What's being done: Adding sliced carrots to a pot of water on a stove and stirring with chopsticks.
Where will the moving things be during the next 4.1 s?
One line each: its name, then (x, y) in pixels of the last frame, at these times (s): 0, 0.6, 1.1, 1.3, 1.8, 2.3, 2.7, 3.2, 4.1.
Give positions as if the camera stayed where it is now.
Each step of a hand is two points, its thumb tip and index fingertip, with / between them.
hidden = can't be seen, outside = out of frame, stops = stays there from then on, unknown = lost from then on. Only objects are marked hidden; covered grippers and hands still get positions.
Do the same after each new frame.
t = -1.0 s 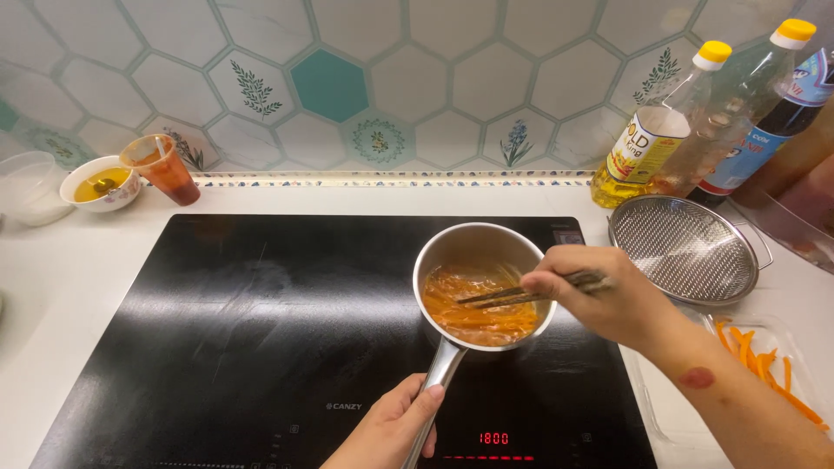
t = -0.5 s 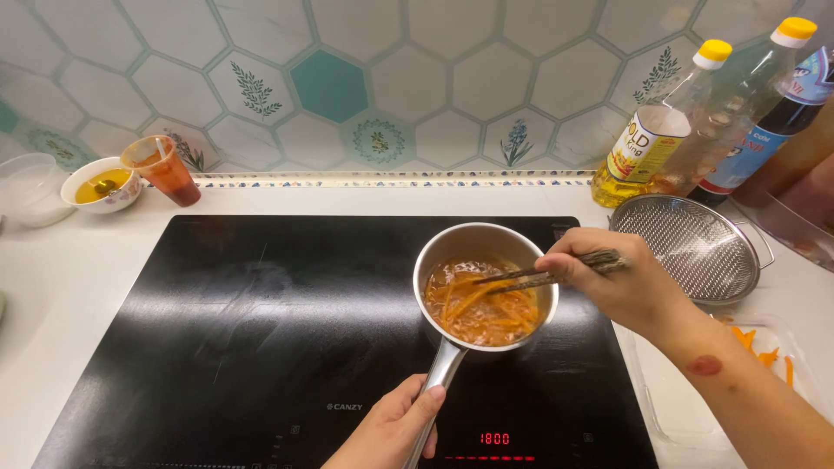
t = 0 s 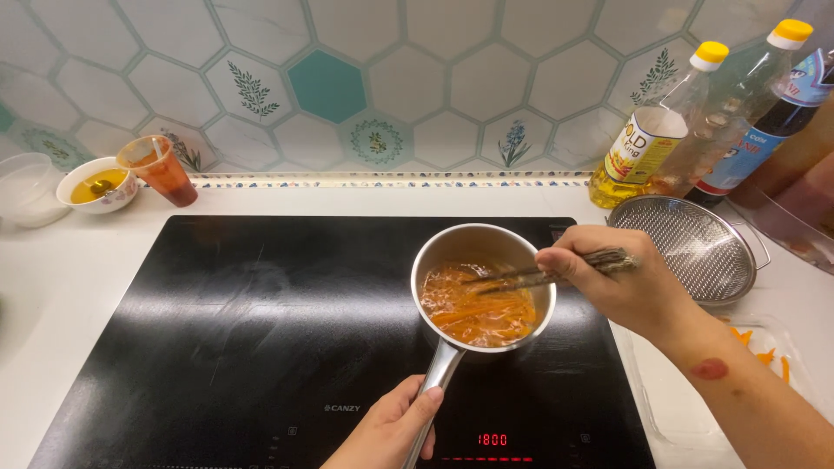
pair of dark chopsticks: (553, 274) (564, 267) (548, 285) (535, 287) (553, 294) (585, 275) (584, 281) (570, 270) (551, 282)
left hand: (437, 391)/(445, 407) (438, 390)/(445, 408) (438, 389)/(444, 409) (437, 390)/(443, 408) (399, 353)/(444, 388) (488, 447)/(465, 437) outside/(479, 457) (432, 406)/(411, 403) (432, 383)/(447, 394)
right hand: (543, 261)/(545, 264) (544, 256)/(554, 256) (544, 266)/(547, 276) (532, 283)/(534, 284) (552, 275)/(551, 289) (596, 240)/(585, 260) (593, 247)/(585, 267) (577, 252)/(570, 262) (557, 265)/(550, 273)

